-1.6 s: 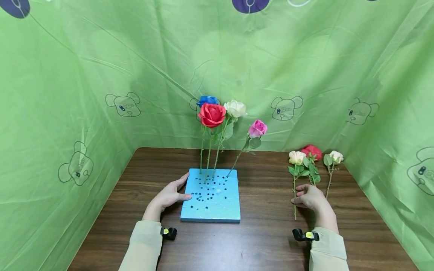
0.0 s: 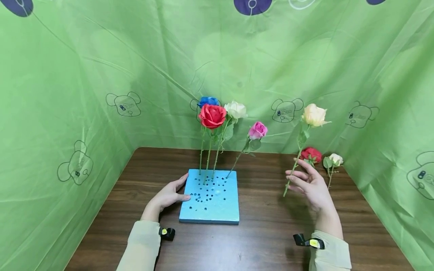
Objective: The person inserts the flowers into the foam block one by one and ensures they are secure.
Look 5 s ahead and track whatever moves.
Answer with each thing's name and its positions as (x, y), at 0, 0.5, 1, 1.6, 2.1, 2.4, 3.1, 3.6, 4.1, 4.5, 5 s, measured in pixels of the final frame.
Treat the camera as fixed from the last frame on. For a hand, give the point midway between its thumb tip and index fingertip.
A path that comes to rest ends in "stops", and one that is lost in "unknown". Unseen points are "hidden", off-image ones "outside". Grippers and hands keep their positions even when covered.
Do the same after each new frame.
peach rose: (314, 117) (323, 113) (301, 125) (258, 148) (237, 146) (238, 144) (230, 152) (232, 155) (221, 154) (215, 151) (214, 145)
right hand: (293, 168) (272, 164) (251, 170) (227, 184) (212, 182) (210, 179) (209, 182) (209, 181) (207, 183) stops

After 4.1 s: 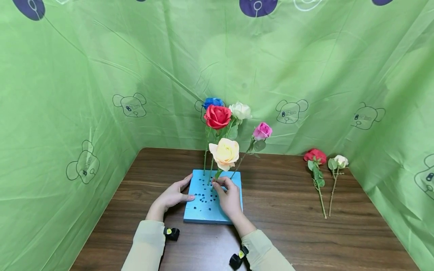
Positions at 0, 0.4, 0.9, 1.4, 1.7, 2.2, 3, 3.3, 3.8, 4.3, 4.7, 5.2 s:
peach rose: (225, 154) (219, 151) (218, 145) (211, 142) (217, 141) (216, 145) (239, 142) (239, 141) (242, 137) (241, 130) stops

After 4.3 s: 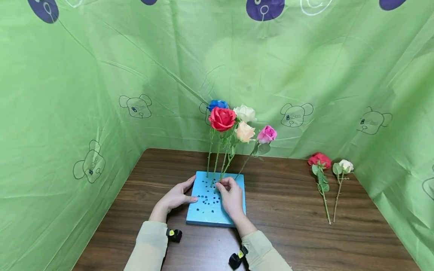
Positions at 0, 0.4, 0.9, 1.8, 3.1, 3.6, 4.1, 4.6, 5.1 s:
red rose: (319, 161) (319, 161) (319, 161) (319, 161) (319, 161) (319, 163) (319, 163) (319, 163) (321, 152)
right hand: (216, 184) (216, 182) (217, 181) (243, 183) (327, 192) (322, 195) (320, 198) (318, 199) (313, 192)

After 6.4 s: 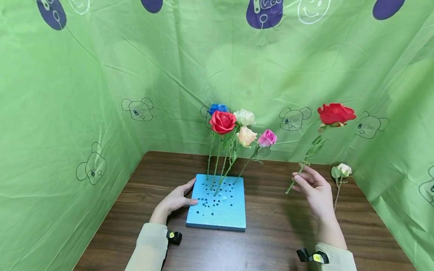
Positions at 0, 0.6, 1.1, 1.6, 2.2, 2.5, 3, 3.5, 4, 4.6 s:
red rose: (336, 115) (297, 116) (251, 124) (229, 144) (233, 148) (234, 150) (232, 151) (230, 152) (231, 147) (233, 147)
right hand: (298, 173) (267, 177) (232, 182) (216, 190) (216, 192) (216, 192) (214, 192) (214, 194) (214, 193) (215, 190)

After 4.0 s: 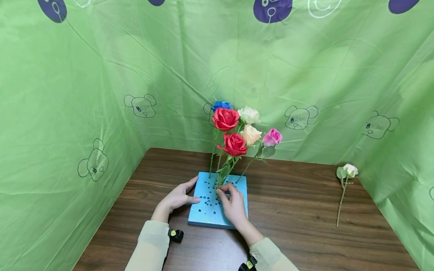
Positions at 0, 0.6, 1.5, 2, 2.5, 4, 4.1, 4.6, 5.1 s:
red rose: (234, 145) (236, 145) (266, 161) stops
right hand: (216, 192) (217, 189) (218, 188) (219, 188) (223, 191) (337, 199) (339, 200) (342, 203) (342, 205)

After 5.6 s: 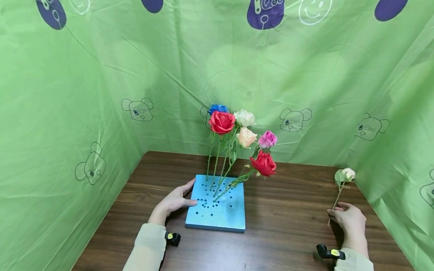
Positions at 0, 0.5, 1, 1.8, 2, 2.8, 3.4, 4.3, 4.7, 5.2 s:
cream rose with brownish stem: (348, 175) (346, 174) (346, 168) (346, 111) (338, 107) (248, 129) (211, 159) (215, 156) (219, 149) (207, 151)
right hand: (336, 209) (335, 210) (335, 207) (308, 173) (299, 174) (233, 197) (205, 198) stops

